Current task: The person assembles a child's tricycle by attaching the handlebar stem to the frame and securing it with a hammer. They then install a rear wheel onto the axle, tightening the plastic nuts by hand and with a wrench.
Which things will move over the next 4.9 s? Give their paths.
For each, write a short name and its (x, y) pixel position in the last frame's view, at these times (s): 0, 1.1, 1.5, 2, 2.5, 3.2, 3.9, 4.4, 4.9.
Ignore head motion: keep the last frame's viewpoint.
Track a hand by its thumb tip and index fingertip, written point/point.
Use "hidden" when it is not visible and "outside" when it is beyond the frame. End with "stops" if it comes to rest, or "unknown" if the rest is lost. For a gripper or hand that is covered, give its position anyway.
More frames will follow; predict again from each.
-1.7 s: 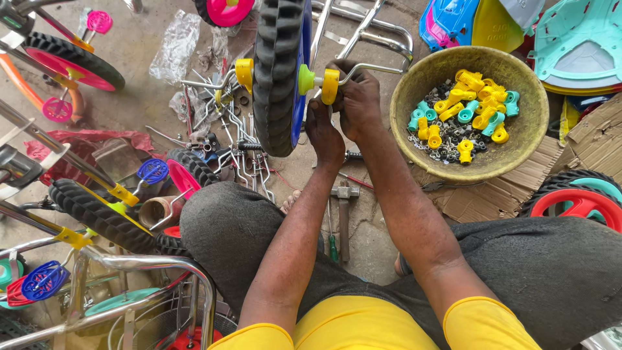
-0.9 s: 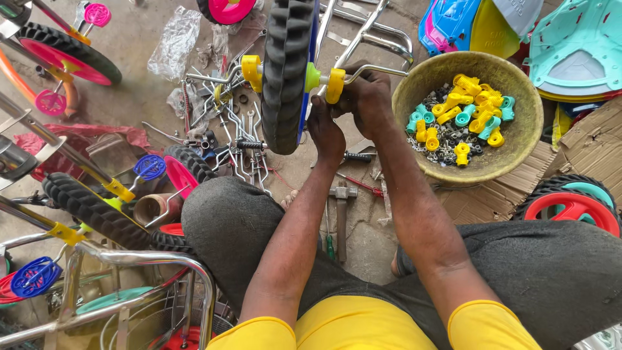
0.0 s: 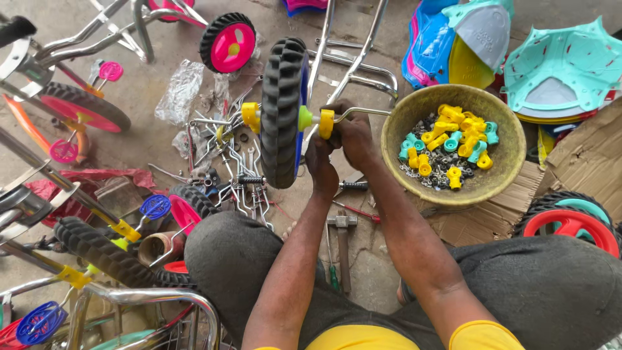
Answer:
chrome tricycle frame with blue wheel: (286, 113) (292, 101) (291, 104) (300, 72) (284, 55) (293, 62) (293, 57) (297, 57) (302, 63)
left hand: (314, 138)/(332, 140) (320, 128)/(333, 136) (322, 130)/(335, 138) (331, 116)/(341, 126) (325, 86)/(338, 99) (328, 90)/(337, 89) (331, 90)/(338, 86) (335, 93)/(340, 94) (334, 99)/(338, 99)
right hand: (331, 114)/(326, 113) (332, 108)/(328, 105) (332, 111)/(327, 108) (340, 85)/(336, 90) (339, 51)/(332, 59) (336, 58)/(328, 62) (340, 57)/(328, 61) (337, 62)/(332, 68) (347, 67)/(333, 70)

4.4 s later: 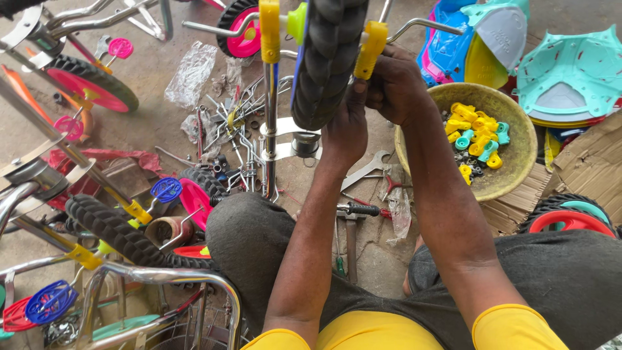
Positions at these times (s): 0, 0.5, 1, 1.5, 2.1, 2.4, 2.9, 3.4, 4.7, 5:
chrome tricycle frame with blue wheel: (327, 49) (332, 55) (332, 58) (326, 72) (313, 54) (304, 67) (289, 91) (313, 85) (317, 100) (338, 93)
red Y-shaped socket wrench: (392, 185) (392, 185) (392, 185) (392, 185) (392, 185) (392, 185) (392, 185) (392, 185) (392, 185) (383, 176)
left hand: (362, 87)/(364, 89) (362, 93)/(362, 94) (359, 109)/(363, 99) (356, 114)/(362, 110) (386, 73)/(378, 68) (379, 71)/(368, 61) (357, 101)/(348, 96) (382, 112)/(349, 89) (287, 109)/(290, 105) (288, 100)/(302, 98)
right hand: (368, 56)/(362, 62) (377, 61)/(362, 64) (362, 109)/(357, 78) (372, 109)/(382, 80) (477, 137)/(478, 135) (481, 147)/(481, 146) (460, 158)/(462, 150) (447, 166)/(442, 158) (380, 181)/(378, 174) (381, 190)/(385, 179)

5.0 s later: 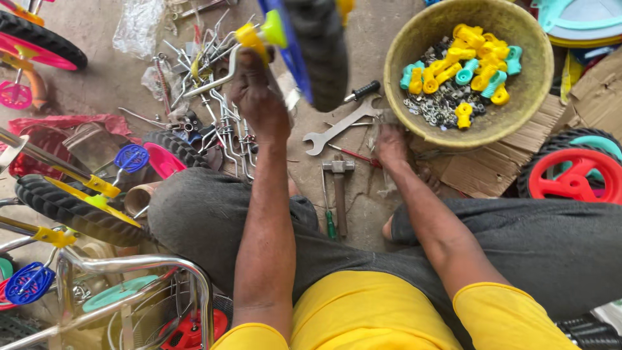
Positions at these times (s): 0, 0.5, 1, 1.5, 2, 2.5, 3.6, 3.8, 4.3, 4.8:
chrome tricycle frame with blue wheel: (306, 39) (356, 17) (338, 34) (343, 40) (352, 42) (351, 42) (346, 36) stops
red Y-shaped socket wrench: (381, 124) (361, 106) (350, 146) (337, 143) (332, 138) (341, 150) (351, 119) (349, 122) (339, 126) (343, 105)
left hand: (244, 58)/(264, 51) (298, 34)/(314, 31) (300, 85)/(299, 62) (308, 97)/(300, 63) (314, 92)/(308, 67) (307, 85)/(309, 66) (287, 49)/(297, 49) (284, 50)/(297, 49) (282, 51)/(293, 51) (282, 47)/(300, 50)
right hand: (380, 140)/(384, 128) (350, 122)/(348, 116) (344, 132)/(340, 119) (344, 135)/(333, 121) (336, 134)/(334, 120) (334, 150)/(351, 122) (339, 114)/(337, 107) (338, 115)/(336, 108) (334, 123)/(335, 113) (340, 104)/(338, 92)

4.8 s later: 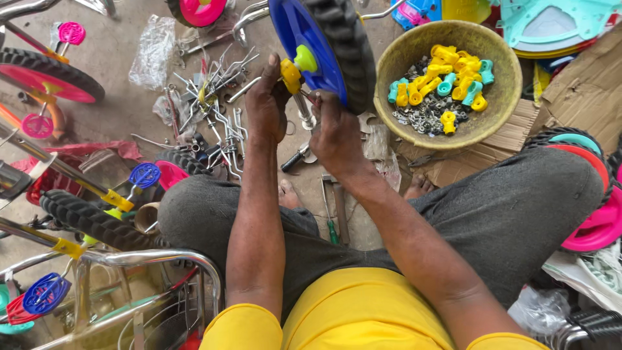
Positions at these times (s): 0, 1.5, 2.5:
chrome tricycle frame with blue wheel: (323, 53) (266, 6) (277, 4)
red Y-shaped socket wrench: (317, 102) (347, 114) (338, 116)
left hand: (270, 62)/(287, 65) (204, 39)/(236, 52) outside/(236, 14)
right hand: (322, 109)/(319, 98) (344, 122)/(343, 110) (333, 122)/(332, 110)

